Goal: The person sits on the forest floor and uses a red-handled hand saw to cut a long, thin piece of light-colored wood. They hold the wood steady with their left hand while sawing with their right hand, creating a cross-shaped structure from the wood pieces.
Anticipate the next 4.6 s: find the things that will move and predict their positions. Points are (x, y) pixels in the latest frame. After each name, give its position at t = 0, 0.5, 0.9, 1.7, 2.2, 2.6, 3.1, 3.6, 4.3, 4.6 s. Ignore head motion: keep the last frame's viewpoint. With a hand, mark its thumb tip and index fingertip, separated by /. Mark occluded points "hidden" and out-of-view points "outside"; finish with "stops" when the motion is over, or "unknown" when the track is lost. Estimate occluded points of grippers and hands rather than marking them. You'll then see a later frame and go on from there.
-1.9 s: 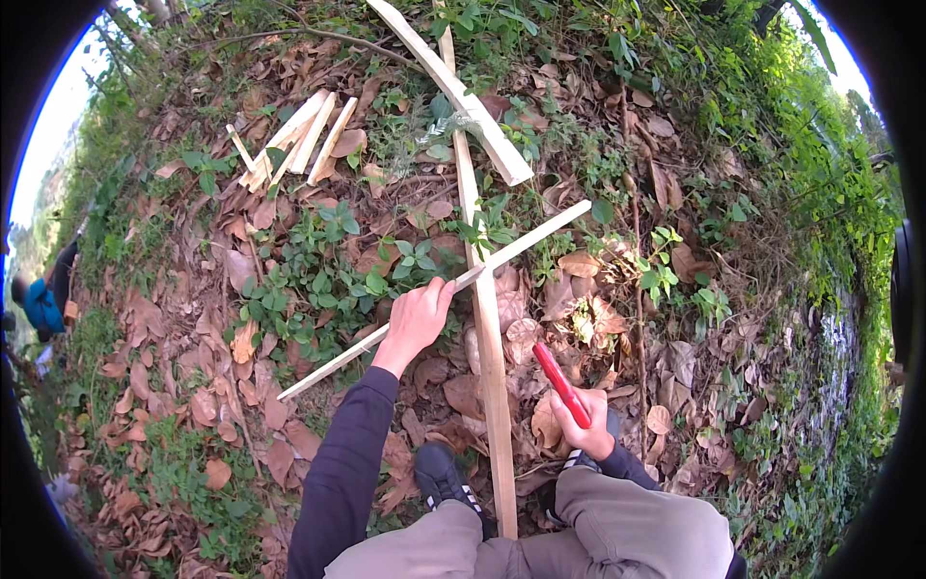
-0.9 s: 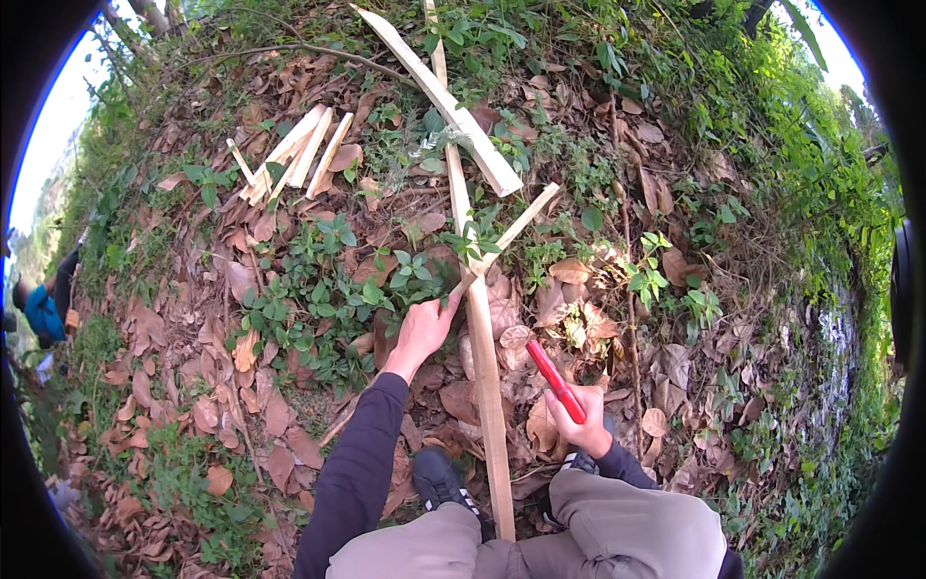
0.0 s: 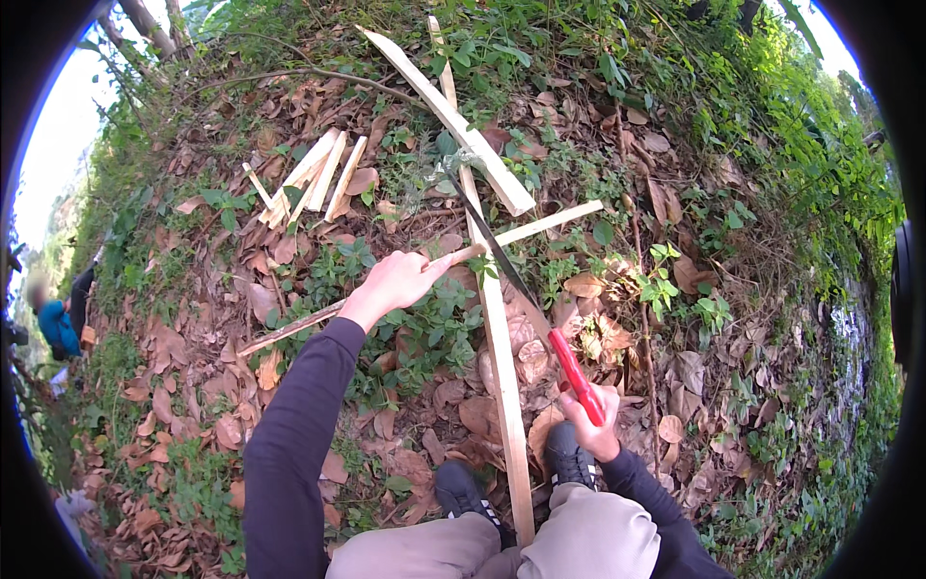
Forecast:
red-handled hand saw: (540, 321) (539, 337) (555, 337) (532, 316) (530, 321) (537, 321) (631, 226) (728, 394) hidden outside
long thin wooden strip: (420, 272) (447, 288) (468, 279) (450, 285) (458, 284) (458, 284) (422, 281) (323, 381) (312, 127) (338, 406)
left hand: (447, 259)/(419, 283) (453, 266)/(440, 285) (458, 259)/(449, 277) (437, 268)/(433, 288) (441, 270)/(438, 289) (443, 269)/(438, 289) (434, 246)/(408, 271) (295, 369)/(278, 373) (267, 537)/(282, 502) outside
right hand: (564, 400)/(567, 403) (546, 401)/(551, 410) (561, 399)/(565, 407) (552, 387)/(554, 393) (549, 386)/(553, 389) (561, 393)/(566, 397) (662, 336)/(669, 336) (714, 557)/(704, 575) unknown

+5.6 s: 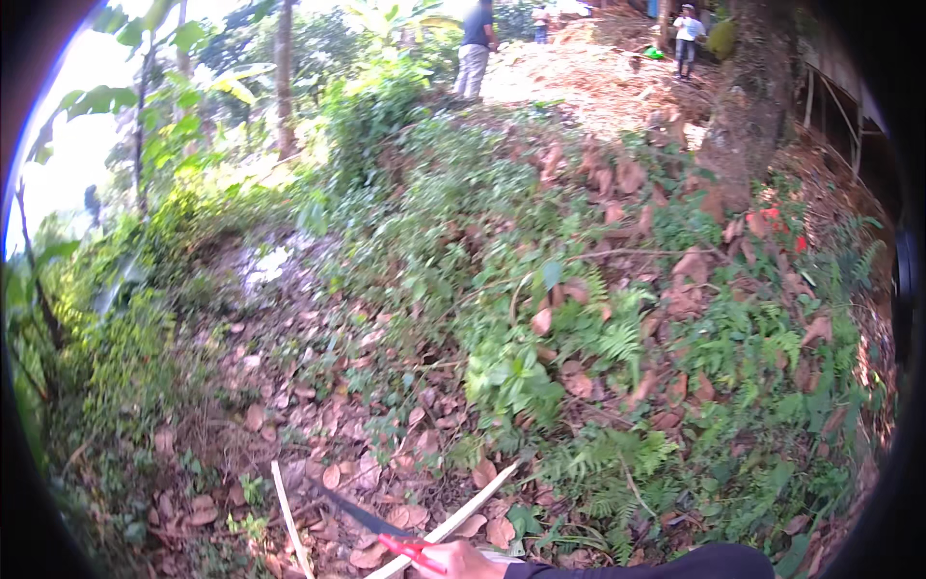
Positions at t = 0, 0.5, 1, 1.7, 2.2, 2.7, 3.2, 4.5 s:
red-handled hand saw: (382, 530) (400, 532) (387, 553) (401, 548) (403, 552) (389, 533) hidden outside
long thin wooden strip: (301, 557) outside outside outside outside outside outside outside
right hand: (424, 574)/(422, 569) (446, 545)/(443, 548) (444, 558)/(446, 567) (450, 552)/(452, 561) (457, 550)/(466, 555) (424, 519)/(434, 528) (373, 539)/(386, 547) outside

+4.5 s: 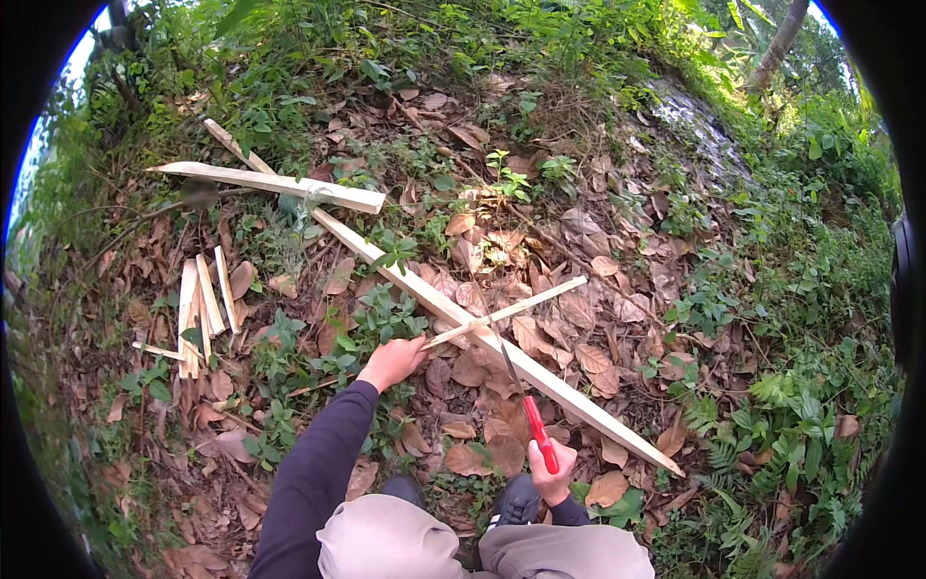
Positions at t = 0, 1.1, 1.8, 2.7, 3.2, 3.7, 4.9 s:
red-handled hand saw: (521, 386) (514, 388) (519, 398) (504, 386) (483, 343) (479, 363) (494, 341)
long thin wooden strip: (441, 339) (444, 340) (444, 344) (459, 363) (428, 327) (435, 337) (429, 329)
left hand: (427, 352)/(419, 344) (451, 340)/(429, 348) (453, 342)/(432, 353) (456, 365)/(435, 374) (435, 327)/(415, 330) (433, 319)/(424, 332) (456, 328)/(428, 329)
right hand: (532, 444)/(539, 457) (524, 444)/(534, 457) (526, 452)/(535, 461) (513, 436)/(523, 452) (492, 394)/(495, 405) (484, 418)/(492, 431) (504, 395)/(510, 408)

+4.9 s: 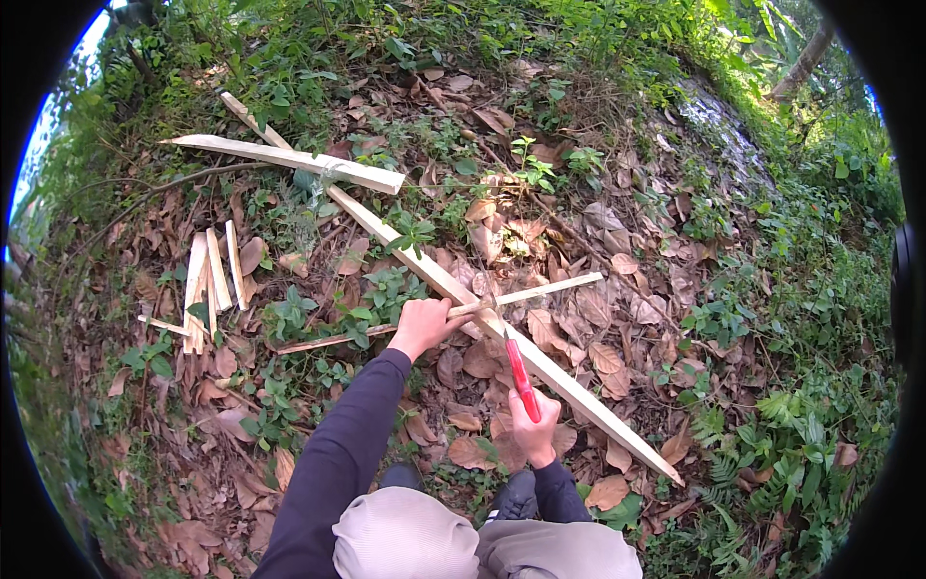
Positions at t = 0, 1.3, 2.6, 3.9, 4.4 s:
red-handled hand saw: (508, 334) (527, 375) (508, 359) (515, 372) (521, 384)
right hand: (513, 390)/(518, 405) (529, 438)/(534, 451) (515, 419)/(517, 427) (518, 441)/(530, 457) (521, 445)/(531, 458)

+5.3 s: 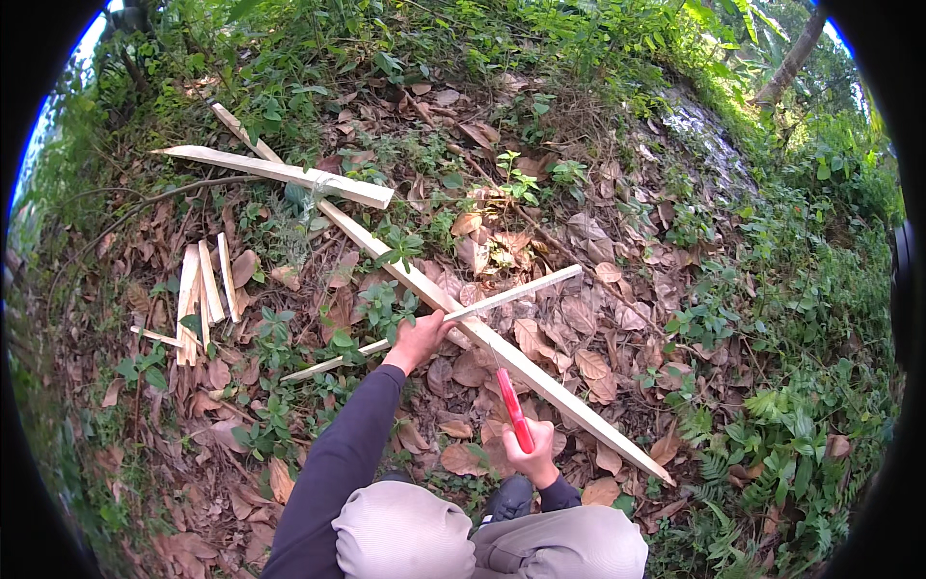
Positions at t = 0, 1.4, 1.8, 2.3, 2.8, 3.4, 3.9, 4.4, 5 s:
red-handled hand saw: (498, 362) (503, 349) (506, 364) (530, 415) (514, 392) (518, 409) (538, 400) (497, 344) (501, 349)
long thin wooden strip: (437, 321) (437, 320) (438, 321) (439, 322) (431, 315) (419, 298) (422, 319) (436, 314) (439, 316)
left hand: (454, 322)/(440, 322) (455, 320)/(441, 320) (454, 320)/(440, 321) (450, 322)/(436, 321) (443, 311)/(428, 314) (428, 296)/(411, 300) (447, 315)/(430, 313) (453, 315)/(434, 319) (456, 314)/(439, 315)
right hand: (508, 431)/(519, 445) (522, 423)/(533, 437) (525, 436)/(537, 448) (540, 476)/(552, 486) (530, 462)/(546, 474) (538, 481)/(549, 489) (545, 472)/(558, 481) (505, 406)/(518, 418) (508, 411)/(524, 424)

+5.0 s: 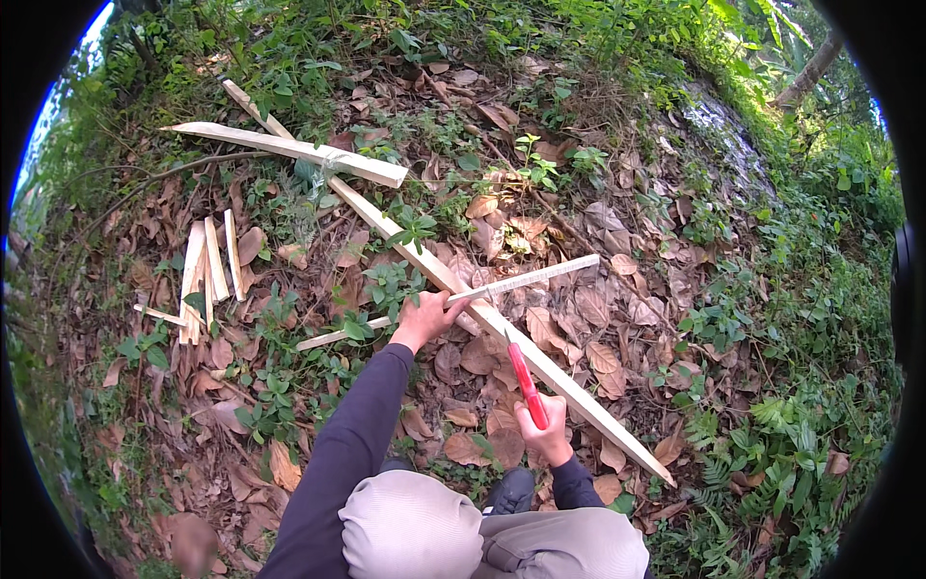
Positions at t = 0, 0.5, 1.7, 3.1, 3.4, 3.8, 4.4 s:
red-handled hand saw: (511, 339) (500, 327) (500, 318) (504, 348) (511, 359) (501, 339) (492, 319)
right hand: (514, 403)/(530, 417) (509, 398)/(522, 412) (507, 384)/(520, 395) (511, 418)/(526, 430) (519, 431)/(528, 439) (508, 413)/(522, 427) (505, 394)/(517, 406)

